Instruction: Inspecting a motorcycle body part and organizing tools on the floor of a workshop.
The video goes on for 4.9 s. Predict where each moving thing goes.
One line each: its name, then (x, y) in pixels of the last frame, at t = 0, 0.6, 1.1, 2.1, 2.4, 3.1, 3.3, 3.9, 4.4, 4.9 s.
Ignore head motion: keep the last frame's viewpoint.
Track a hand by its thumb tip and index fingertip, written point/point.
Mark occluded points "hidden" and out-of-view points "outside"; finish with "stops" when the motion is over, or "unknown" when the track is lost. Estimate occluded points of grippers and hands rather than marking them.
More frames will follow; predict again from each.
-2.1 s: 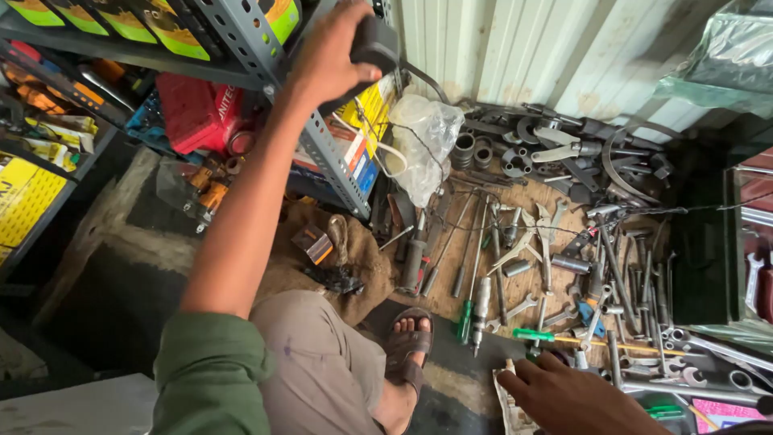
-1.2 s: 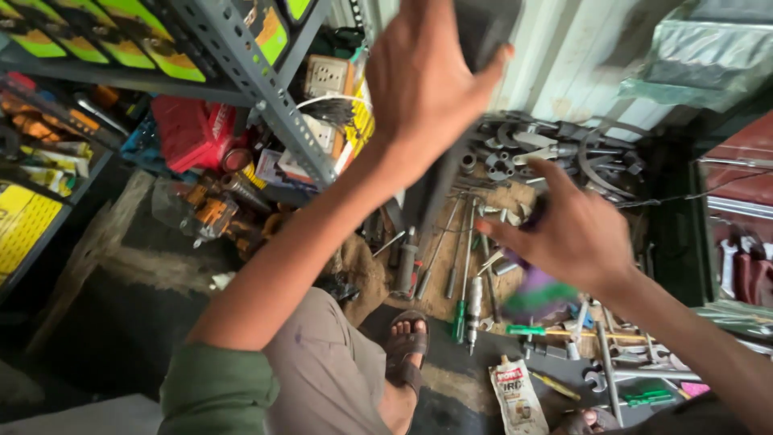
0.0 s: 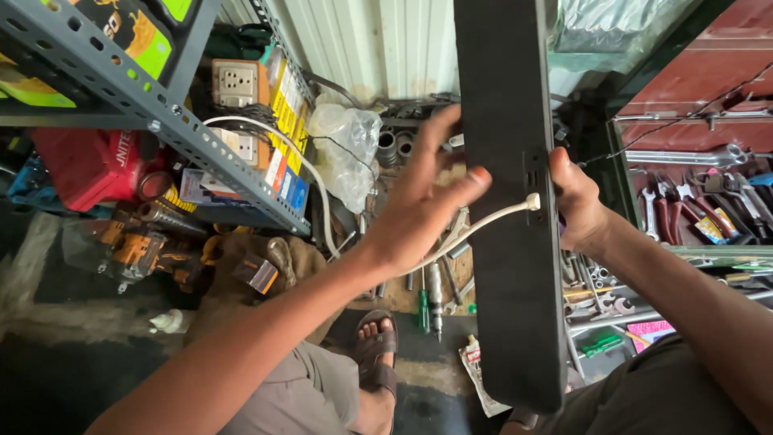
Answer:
long black soundbar speaker: (510, 181) (514, 174) (513, 158) (552, 130) (547, 138) (524, 173) (521, 175) (511, 175) (503, 178) (504, 175)
white charging cable: (336, 248) (336, 243) (336, 243) (301, 215) (296, 220) (294, 240) (302, 252) (301, 256) (302, 259) (308, 258)
purple and green cloth: (563, 224) hidden hidden (547, 235) (543, 242) (563, 225) (564, 231) hidden hidden hidden
left hand: (493, 174)/(467, 109) (559, 314)/(522, 224) (542, 298)/(518, 225) (438, 160)/(448, 145) (438, 168)/(447, 142) (476, 215)/(479, 203) (494, 240)/(493, 228) (490, 247)/(487, 243) (490, 248)/(481, 245) (498, 263)/(484, 262)
right hand: (566, 152)/(485, 160) (567, 164)/(502, 174) (556, 167)/(489, 172) (587, 123)/(538, 121) (597, 124)/(538, 118) (572, 154)/(515, 163) (567, 166)/(512, 180) (550, 183)/(509, 207) (536, 184)/(502, 203) (545, 193)/(514, 215)

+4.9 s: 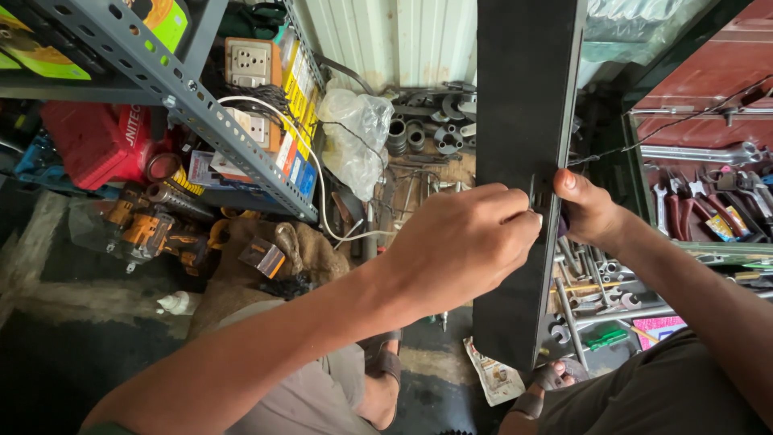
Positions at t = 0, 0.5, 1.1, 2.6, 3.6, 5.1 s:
long black soundbar speaker: (525, 157) (522, 159) (558, 137) (537, 121) (570, 140) outside
white charging cable: (331, 232) (323, 232) (321, 216) (289, 225) (366, 186) (237, 253)
purple and green cloth: hidden (561, 220) (556, 239) (546, 233) (561, 239) (472, 173)
left hand: (527, 242)/(513, 241) (525, 231)/(510, 230) (497, 146)/(473, 88) (494, 183)/(482, 186) (389, 122)/(336, 71) (479, 50)/outside
right hand: (569, 177)/(533, 199) (565, 164)/(515, 179) (601, 117)/(537, 111) (540, 135)/(533, 145) (584, 111)/(545, 139) (521, 48)/(500, 32)

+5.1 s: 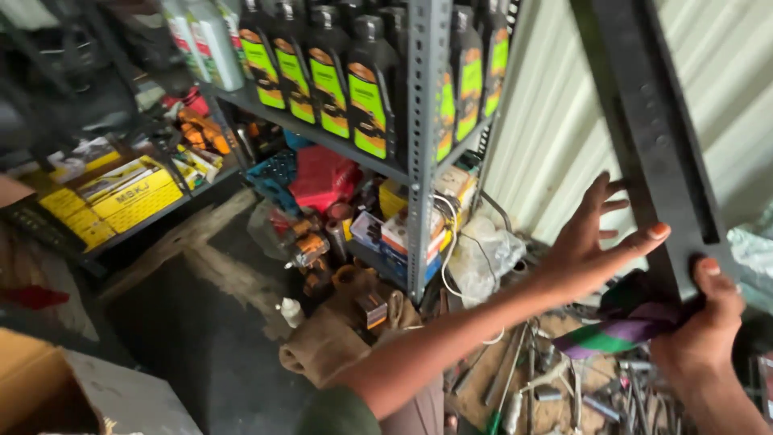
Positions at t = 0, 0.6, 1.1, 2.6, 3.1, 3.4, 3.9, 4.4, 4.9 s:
long black soundbar speaker: (652, 133) outside outside hidden hidden hidden hidden hidden hidden
white charging cable: (449, 284) (449, 284) (449, 284) (468, 232) (569, 307) (612, 338) (550, 304) (616, 282) (598, 369)
wooden extension board with wound cord: (449, 197) (449, 197) (449, 197) (502, 172) (769, 204) outside outside (588, 404) (599, 426)
purple and green cloth: (616, 326) (560, 88) (509, 62) (511, 233) (716, 266) (729, 306) (749, 367) outside (598, 349)
left hand: (676, 246)/(633, 182) (599, 332)/(588, 290) (571, 358)/(562, 328) (515, 290)/(514, 291) (549, 318)/(530, 276) (597, 334)/(558, 252) (536, 295)/(522, 299) (573, 275)/(589, 264) (569, 389)/(562, 383)
right hand: (706, 259)/(687, 240) outside outside (518, 184)/(521, 186) outside unknown

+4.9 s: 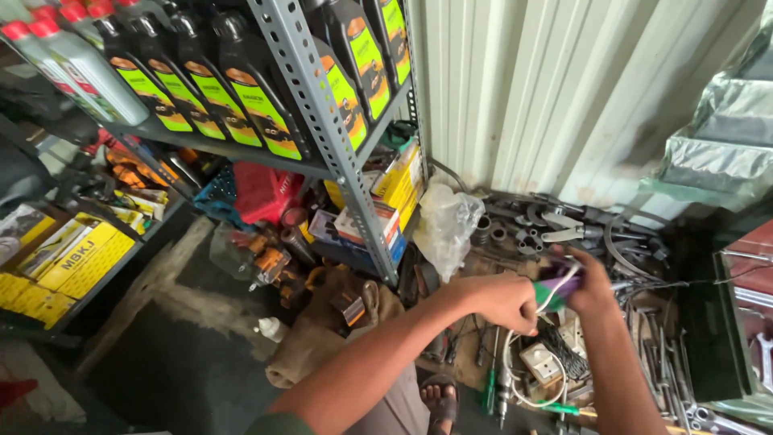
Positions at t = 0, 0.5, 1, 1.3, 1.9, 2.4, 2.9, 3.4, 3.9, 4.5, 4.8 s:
long black soundbar speaker: hidden outside outside outside (582, 144) (477, 190) (427, 182) (404, 168) (403, 176) (440, 192) (433, 187)
white charging cable: (537, 312) (551, 309) (521, 325) (517, 318) (542, 335) (543, 324) (520, 325) (491, 338) (488, 336) (478, 337) (476, 333)
purple and green cloth: (556, 284) (601, 274) (555, 278) (561, 272) (541, 295) (550, 306) (582, 249) (520, 299) (513, 307) (513, 303) (511, 299)
left hand: (529, 334)/(523, 330) outside/(365, 4) outside (398, 30)/(391, 45) (498, 276)/(517, 261) (492, 162)/(485, 145) (401, 147)/(404, 139) (401, 147)/(374, 137) (417, 147)/(375, 139) (468, 166)/(442, 151) (458, 159)/(418, 147)
right hand: (572, 246)/(556, 251) (626, 231)/(626, 218) (584, 230)/(582, 218) (572, 220)/(566, 205) (556, 206)/(540, 206) (518, 255)/(513, 226) (569, 211)/(557, 194) (513, 227)/(510, 215) (495, 228)/(508, 195) (501, 233)/(511, 214) (511, 228)/(511, 223)

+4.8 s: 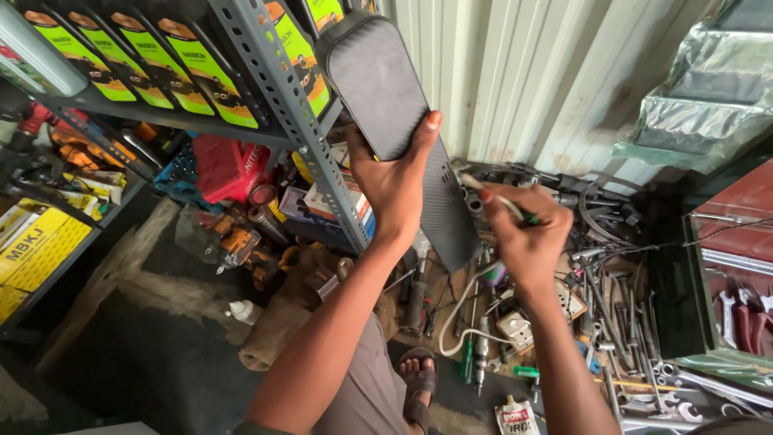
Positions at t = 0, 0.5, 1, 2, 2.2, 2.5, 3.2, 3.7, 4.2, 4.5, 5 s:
long black soundbar speaker: (408, 151) (401, 145) (408, 136) (409, 152) (404, 159) (391, 163) (399, 160) (371, 132) (328, 165) (359, 205) (399, 211)
white charging cable: (459, 304) (450, 307) (448, 305) (416, 315) stops
wooden extension board with wound cord: (531, 321) (531, 321) (531, 321) (531, 321) (531, 321) (531, 321) (543, 317) (535, 303) (579, 68) outside outside
purple and green cloth: (495, 268) (482, 267) (502, 228) (522, 274) (525, 282) (547, 296) (574, 365) (574, 349) (591, 145) outside outside
left hand: (435, 118)/(392, 108) (428, 112)/(386, 115) (445, 120)/(396, 120) (298, 120)/(315, 102) (295, 118)/(331, 111) (287, 125)/(330, 109) (340, 111)/(360, 100) (401, 124)/(362, 107) (352, 185)/(289, 180) (359, 226)/(314, 223) (385, 226)/(337, 215)
right hand: (494, 194)/(494, 188) (476, 200)/(479, 193) (473, 204)/(475, 195) (495, 213)/(521, 180) (490, 229)/(533, 176) (540, 242)/(530, 221) (571, 312)/(586, 311) (565, 291)/(586, 306) (641, 78)/(620, 65) outside outside

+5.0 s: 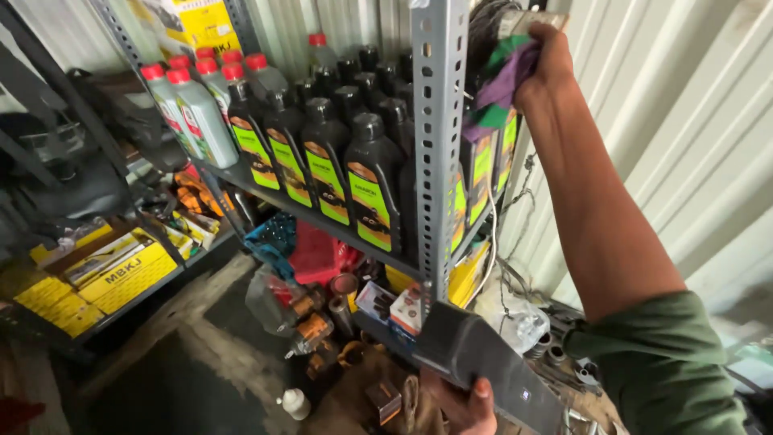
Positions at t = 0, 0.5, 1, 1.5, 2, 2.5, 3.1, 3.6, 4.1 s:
long black soundbar speaker: (495, 369) (486, 362) (489, 377) (484, 387) (585, 321) (497, 112) (372, 76) hidden hidden
wooden extension board with wound cord: (507, 27) (440, 51) (466, 61) stops
purple and green cloth: (501, 85) (487, 94) (560, 147) outside outside (692, 188) (510, 136) (655, 296) outside
left hand: (480, 383)/(425, 346) (474, 366)/(424, 338) (483, 368)/(435, 339) (418, 343)/(417, 330) (481, 348)/(467, 297) (464, 333)/(454, 299) (456, 314)/(451, 289) (448, 323)/(438, 312) (529, 341)/(527, 331)
right hand: (536, 20)/(531, 29) (494, 12)/(487, 18) (532, 85)/(538, 90) outside/(569, 384) (636, 422)/(649, 392) (615, 117)/(625, 80) (470, 76)/(480, 45) (643, 235)/(645, 236) outside

